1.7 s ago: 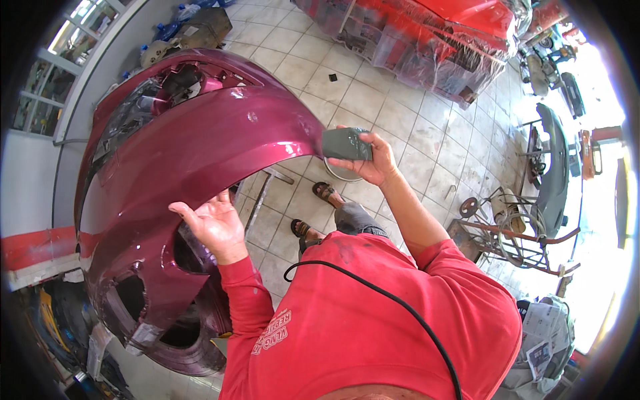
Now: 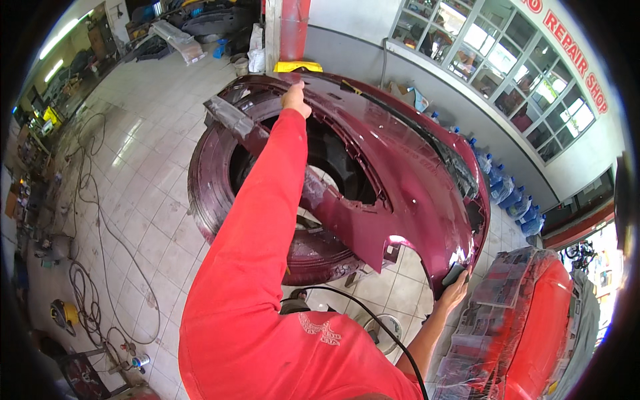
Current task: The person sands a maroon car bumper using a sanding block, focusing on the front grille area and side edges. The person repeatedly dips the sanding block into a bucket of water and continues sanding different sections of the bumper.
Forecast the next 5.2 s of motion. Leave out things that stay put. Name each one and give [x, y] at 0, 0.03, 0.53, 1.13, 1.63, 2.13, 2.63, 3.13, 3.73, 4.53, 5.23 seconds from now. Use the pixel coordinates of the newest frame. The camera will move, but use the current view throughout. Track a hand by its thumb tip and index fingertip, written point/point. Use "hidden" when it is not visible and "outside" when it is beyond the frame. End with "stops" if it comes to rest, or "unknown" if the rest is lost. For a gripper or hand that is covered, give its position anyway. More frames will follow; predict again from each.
maroon car bumper: [385, 150] [387, 150] [353, 115] [352, 131] [353, 146] [346, 162] [338, 161] [344, 152] [355, 162] [368, 134] [374, 145]
dark gray sandpaper pad: [453, 274] [452, 274] [435, 261] [422, 269] [431, 279] [435, 279] [413, 340] [407, 366] [419, 282] [424, 230] [433, 290]
left hand: [300, 80]/[302, 82] [302, 81]/[303, 84] [299, 62]/[309, 60] [315, 52]/[322, 50] [305, 99]/[315, 90] [286, 148]/[288, 139] [289, 147]/[291, 139] [299, 146]/[297, 138] [286, 157]/[295, 147] [302, 95]/[312, 92] [292, 114]/[282, 116]
right hand: [466, 271]/[469, 266] [465, 271]/[470, 267] [449, 258]/[449, 251] [441, 266]/[429, 258] [448, 276]/[442, 271] [452, 272]/[442, 266] [423, 337]/[417, 332] [419, 361]/[414, 359] [433, 278]/[426, 273] [435, 226]/[430, 224] [446, 289]/[440, 288]

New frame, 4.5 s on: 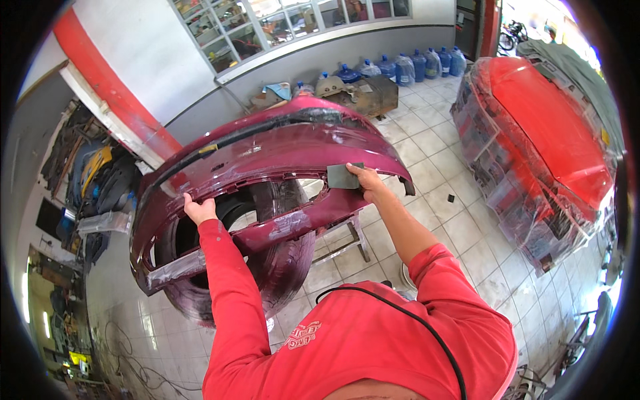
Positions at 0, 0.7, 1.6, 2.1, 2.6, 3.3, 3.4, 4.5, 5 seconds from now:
maroon car bumper: [255, 160] [268, 160] [297, 165] stops
dark gray sandpaper pad: [343, 176] [404, 204] [438, 265] [442, 259] [454, 242] [438, 292] [438, 293] [377, 269] [400, 255]
white water bucket: [408, 275] [408, 275] [408, 275] [408, 275] [408, 275] [408, 275] [408, 275] [406, 267] [397, 255]
left hand: [183, 192]/[188, 182] [183, 211]/[187, 215] [413, 237]/[412, 215] [435, 263]/[435, 259] [457, 245]/[457, 227] [436, 290]/[427, 289] [436, 289]/[423, 282] [386, 267]/[380, 268] [402, 254]/[398, 255]
right hand: [345, 165]/[345, 167] [412, 193]/[409, 196] [442, 264]/[442, 257] [448, 261]/[450, 259] [455, 237]/[452, 232] [486, 284]/[484, 285] [496, 277]/[495, 278] [416, 242]/[417, 238] [412, 235]/[410, 224]

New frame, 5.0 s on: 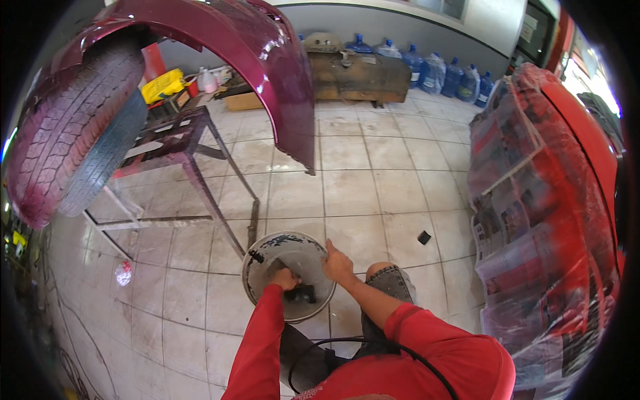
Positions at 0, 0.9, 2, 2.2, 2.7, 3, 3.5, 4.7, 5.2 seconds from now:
dark gray sandpaper pad: [296, 281] [291, 280] hidden hidden hidden hidden hidden hidden [322, 251]
white water bucket: [289, 277] [297, 261] [296, 232] [290, 234] [287, 238] [287, 237] [291, 237] [301, 234] [306, 240]
left hand: [298, 280]/[293, 279] [296, 282]/[293, 281] [325, 256]/[316, 262] [316, 259]/[309, 262] [307, 260]/[304, 262] [308, 259]/[304, 259] [307, 263]/[305, 264] [313, 252]/[307, 253] [323, 261]/[319, 271]
right hand: [322, 259]/[330, 240] [323, 231]/[319, 221] [310, 248]/[307, 245] [311, 249]/[308, 245] [304, 248]/[302, 243] [302, 245]/[302, 242] [294, 250]/[290, 245] [316, 248]/[312, 248] [336, 262]/[332, 258]

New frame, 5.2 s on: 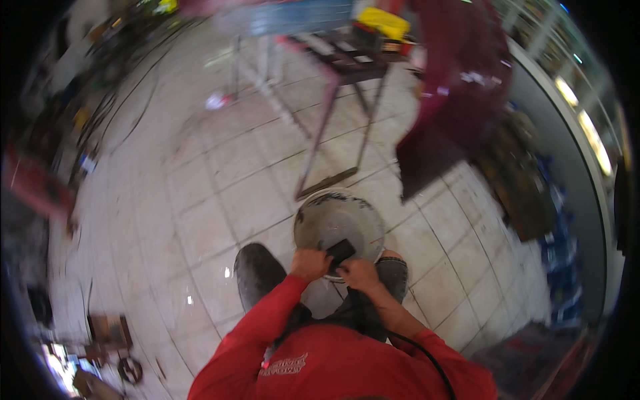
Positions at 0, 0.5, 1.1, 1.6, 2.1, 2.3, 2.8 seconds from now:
dark gray sandpaper pad: [340, 252] [331, 256] [389, 298] [508, 224] [566, 248] [563, 270] [591, 216]
left hand: [331, 258]/[320, 260] [316, 266]/[309, 264] [391, 313]/[394, 293] [518, 204]/[505, 202] [575, 218]/[569, 222] [581, 193]/[580, 195] unknown
right hand: [336, 270]/[339, 264] [319, 271]/[324, 275] [463, 307]/[454, 305] [541, 240]/[530, 237] [568, 247]/[566, 258] [565, 268]/[563, 275] [592, 216]/[593, 222]

